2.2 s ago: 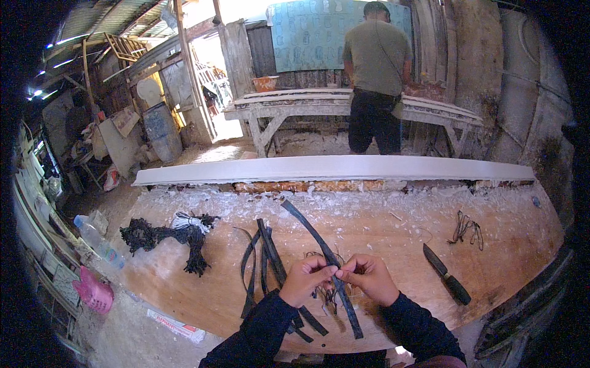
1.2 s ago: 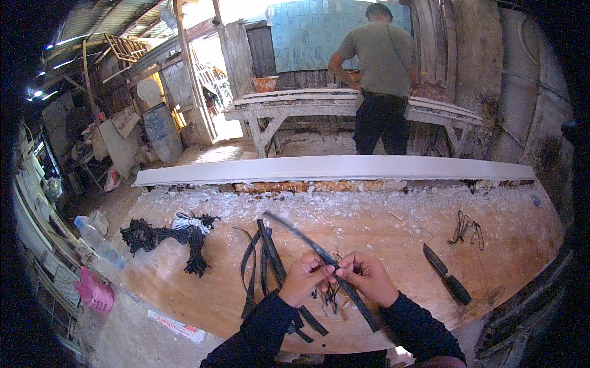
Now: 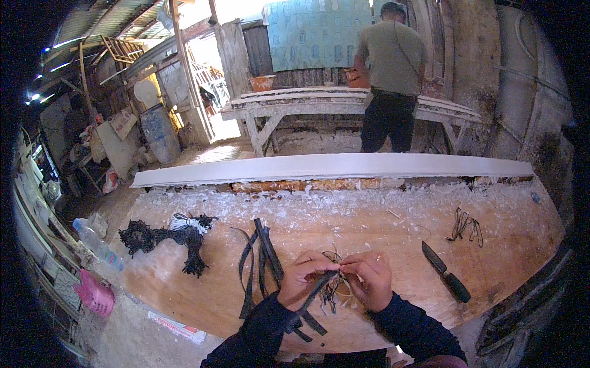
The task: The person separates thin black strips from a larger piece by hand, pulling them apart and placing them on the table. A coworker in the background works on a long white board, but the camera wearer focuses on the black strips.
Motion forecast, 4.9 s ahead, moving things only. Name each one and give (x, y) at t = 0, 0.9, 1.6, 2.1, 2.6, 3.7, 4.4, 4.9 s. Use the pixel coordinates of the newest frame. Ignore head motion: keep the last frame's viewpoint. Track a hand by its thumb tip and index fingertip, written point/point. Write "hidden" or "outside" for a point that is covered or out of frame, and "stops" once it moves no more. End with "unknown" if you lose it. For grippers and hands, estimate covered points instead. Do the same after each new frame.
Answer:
wide black plastic strip: (332, 272) (330, 279) (334, 277) (337, 266) (337, 265) (335, 267) (337, 267) (332, 260)
left hand: (332, 279)/(333, 268) (334, 283)/(328, 277) (334, 281)/(330, 278) (335, 276)/(329, 261) (332, 271)/(329, 261) (332, 271)/(335, 267) (325, 261)/(328, 262) (328, 263)/(327, 258)
right hand: (351, 274)/(348, 270) (346, 278)/(344, 275) (347, 281)/(345, 275) (346, 275)/(349, 262) (343, 270)/(352, 250) (343, 270)/(349, 265) (347, 263)/(358, 257) (340, 272)/(349, 253)

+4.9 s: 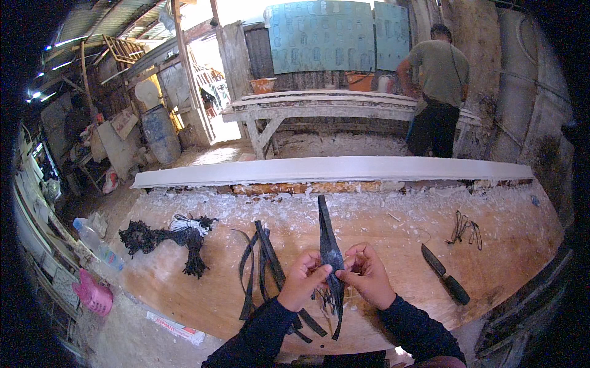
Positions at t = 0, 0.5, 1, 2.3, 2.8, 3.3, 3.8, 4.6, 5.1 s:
wide black plastic strip: (332, 262) (332, 261) (336, 255) (333, 249) (328, 245) (329, 247) (323, 245) (316, 258) (316, 257)
left hand: (328, 264)/(326, 260) (330, 268)/(328, 258) (333, 275)/(331, 261) (330, 270)/(329, 253) (333, 271)/(332, 253) (332, 272)/(331, 253) (329, 269)/(325, 250) (317, 259)/(316, 251) (315, 256)/(316, 257)
right hand: (339, 274)/(348, 255) (339, 272)/(350, 250) (341, 269)/(351, 247) (341, 273)/(348, 250) (339, 273)/(345, 254) (335, 276)/(341, 262) (336, 281)/(341, 264) (335, 280)/(331, 270) (330, 287)/(325, 283)

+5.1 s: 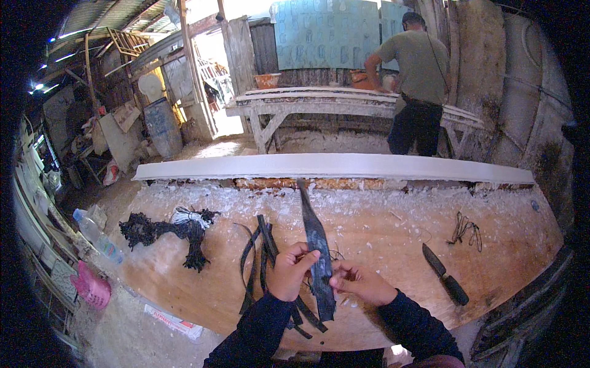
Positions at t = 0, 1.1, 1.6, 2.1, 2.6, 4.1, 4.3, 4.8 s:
wide black plastic strip: (318, 253) (335, 261) (335, 261) (287, 255) (230, 252) (337, 262) stops
thin black plastic strip: hidden hidden hidden (346, 258) (372, 263) (354, 248) stops
left hand: (317, 252)/(318, 253) (337, 271)/(339, 264) (339, 271)/(343, 266) (273, 246)/(281, 242) (214, 233)/(219, 229) (336, 273)/(335, 273) (338, 273)/(341, 265) (336, 275)/(341, 266)
right hand: (332, 283)/(326, 279) (344, 272)/(345, 274) (345, 270)/(348, 274) (353, 268)/(357, 270) (371, 262)/(374, 261) (345, 275)/(349, 273) stops

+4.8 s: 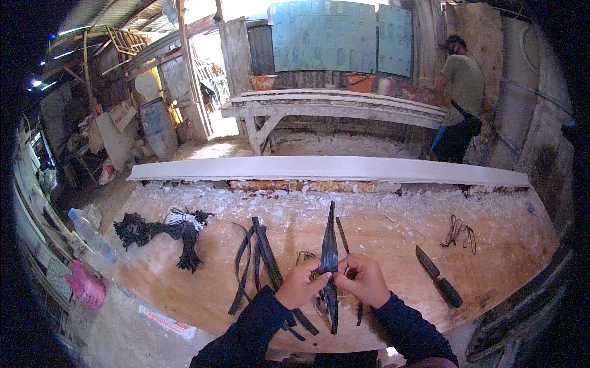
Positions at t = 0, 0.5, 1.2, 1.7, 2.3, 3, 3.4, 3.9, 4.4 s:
wide black plastic strip: (329, 265) (330, 265) (330, 271) (282, 257) (264, 244) (328, 261) (332, 267) (334, 266) (333, 272)
thin black plastic strip: hidden hidden hidden (339, 259) (362, 265) (353, 243) stops
left hand: (329, 277)/(334, 268) (329, 279)/(331, 270) (329, 273)/(333, 274) (261, 250)/(269, 243) (262, 240)/(268, 239) (328, 271)/(327, 271) (331, 275)/(327, 277) stops
right hand: (335, 277)/(343, 276) (335, 278)/(343, 277) (339, 276)/(343, 276) (359, 266)/(363, 267) (363, 267)/(365, 266) (338, 268)/(335, 270) (337, 275)/(341, 277) stops

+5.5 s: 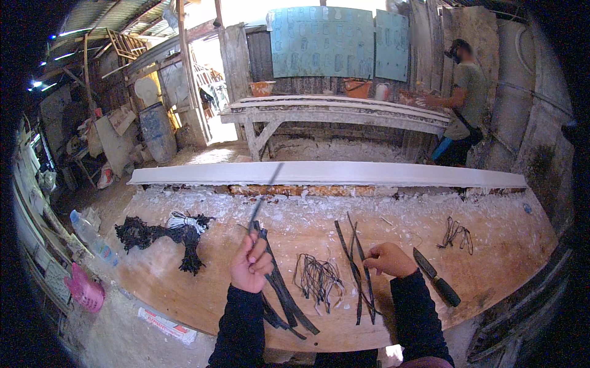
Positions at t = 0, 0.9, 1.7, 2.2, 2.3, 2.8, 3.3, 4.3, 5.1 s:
wide black plastic strip: (253, 230) (307, 264) (330, 234) (334, 226) (336, 229) (329, 218) (326, 234) (309, 209) (287, 234)
left hand: (244, 238)/(253, 239) (303, 264)/(307, 264) (290, 248)/(293, 240) (285, 247)/(287, 233) (288, 249)/(289, 237) (269, 240)/(272, 235) (262, 238)/(264, 230) (317, 259)/(317, 260) (325, 268)/(323, 269)
right hand: (365, 262)/(370, 266) (350, 265)/(347, 262) (391, 226)/(392, 230) (405, 219)/(404, 221) (408, 219)/(406, 221) (390, 231)/(389, 223) (398, 231)/(395, 235) (364, 245)/(359, 243) (337, 269)/(334, 266)

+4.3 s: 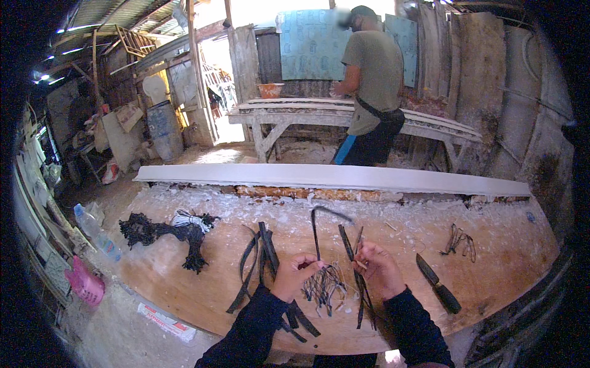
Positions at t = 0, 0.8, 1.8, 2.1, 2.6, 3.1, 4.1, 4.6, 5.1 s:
wide black plastic strip: (314, 212) (292, 236) (314, 226) (298, 256) (305, 260) (311, 245) (311, 246) (301, 245) (309, 268)
left hand: (321, 262)/(321, 263) (328, 271)/(326, 272) (328, 271)/(329, 273) (307, 254)/(309, 256) (292, 249)/(296, 243) (330, 272)/(329, 274) (322, 267)/(326, 270) (324, 267)/(325, 269) (333, 280)/(328, 276)
right hand: (368, 250)/(363, 247) (340, 272)/(337, 269) (336, 275)/(336, 272) (332, 287)/(328, 280) (336, 282)/(331, 282) (334, 276)/(336, 275) (335, 281)/(328, 274) (334, 278)/(331, 272) (338, 273)/(334, 277)

